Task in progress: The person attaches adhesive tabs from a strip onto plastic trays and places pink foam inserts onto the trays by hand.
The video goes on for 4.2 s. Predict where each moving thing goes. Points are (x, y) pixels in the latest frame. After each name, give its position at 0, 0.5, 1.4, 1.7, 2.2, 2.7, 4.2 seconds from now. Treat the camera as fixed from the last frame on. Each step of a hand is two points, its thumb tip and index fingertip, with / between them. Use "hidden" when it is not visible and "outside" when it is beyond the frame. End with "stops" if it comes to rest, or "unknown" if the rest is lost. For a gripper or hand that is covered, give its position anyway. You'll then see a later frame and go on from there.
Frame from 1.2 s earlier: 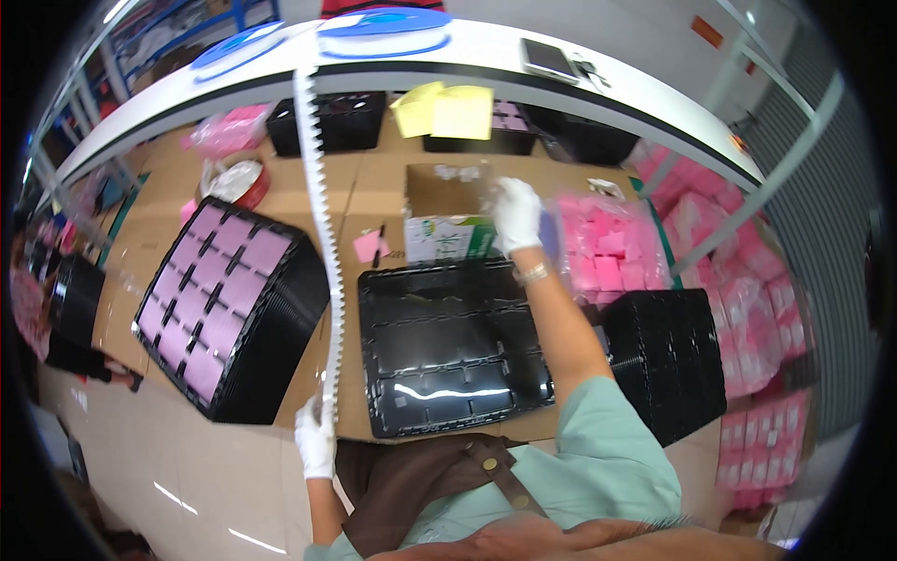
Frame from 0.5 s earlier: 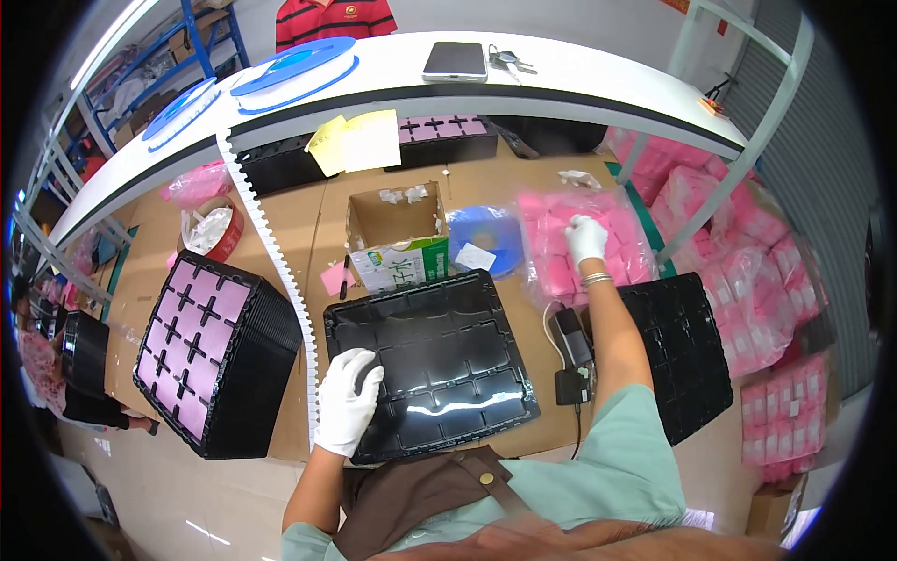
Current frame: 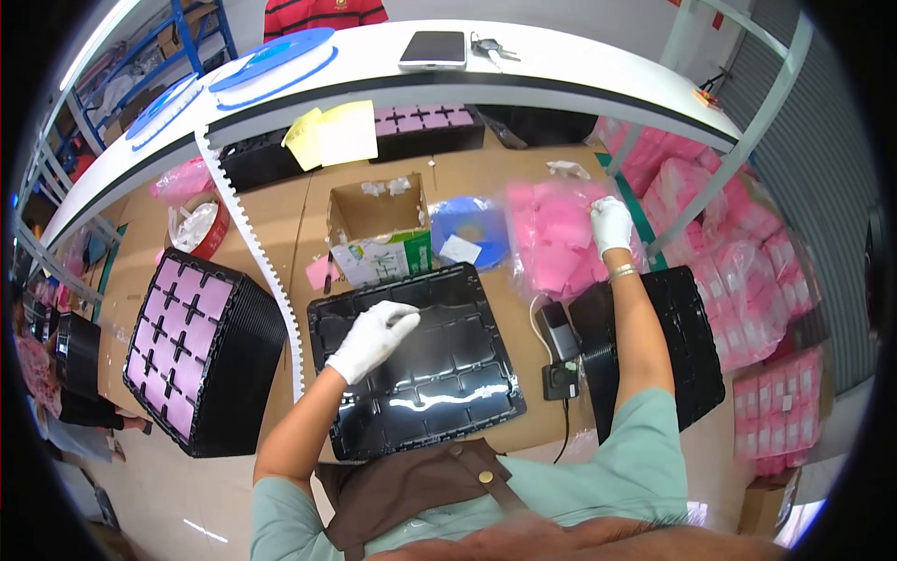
pink foam insert sheet: (558, 236) (566, 233) (431, 295) (380, 298) (407, 367) (385, 311) (410, 360)
left hand: (417, 322)/(414, 315) (523, 271)/(517, 260) (333, 260)/(333, 253) (309, 272)/(300, 263) (335, 365)/(323, 354) (297, 298)/(301, 286) (349, 429)/(319, 399)
right hand: (593, 208)/(594, 204) (615, 187)/(615, 189) (558, 234)/(516, 249) (462, 264)/(451, 260) (488, 343)/(487, 333) (487, 247)/(475, 257) (508, 393)/(532, 355)

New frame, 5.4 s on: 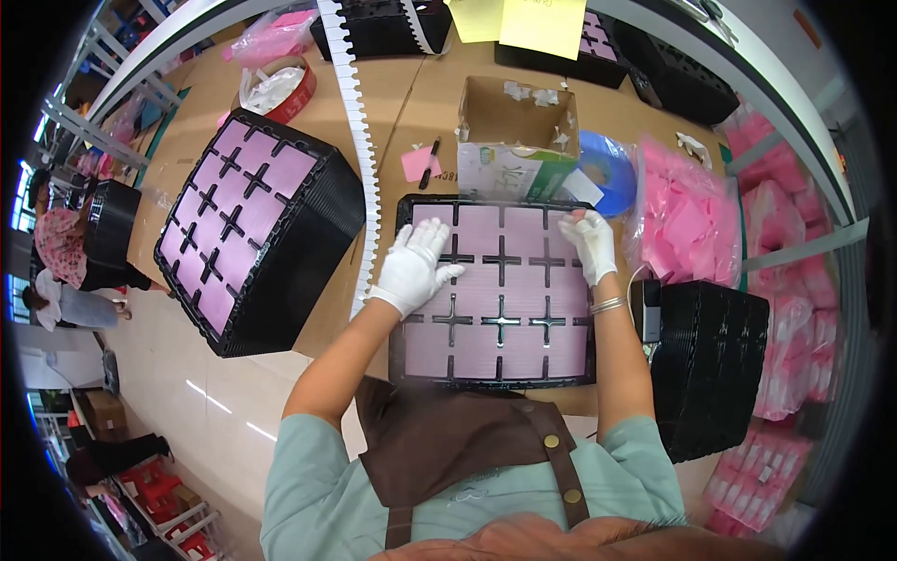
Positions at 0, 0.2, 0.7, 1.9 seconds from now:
left hand: (464, 270)/(447, 230) (458, 271)/(438, 228) (454, 332)/(452, 287) (408, 339)/(396, 328)
right hand: (570, 223)/(565, 217) (563, 218)/(564, 215) (576, 268)/(571, 272) (607, 317)/(610, 329)

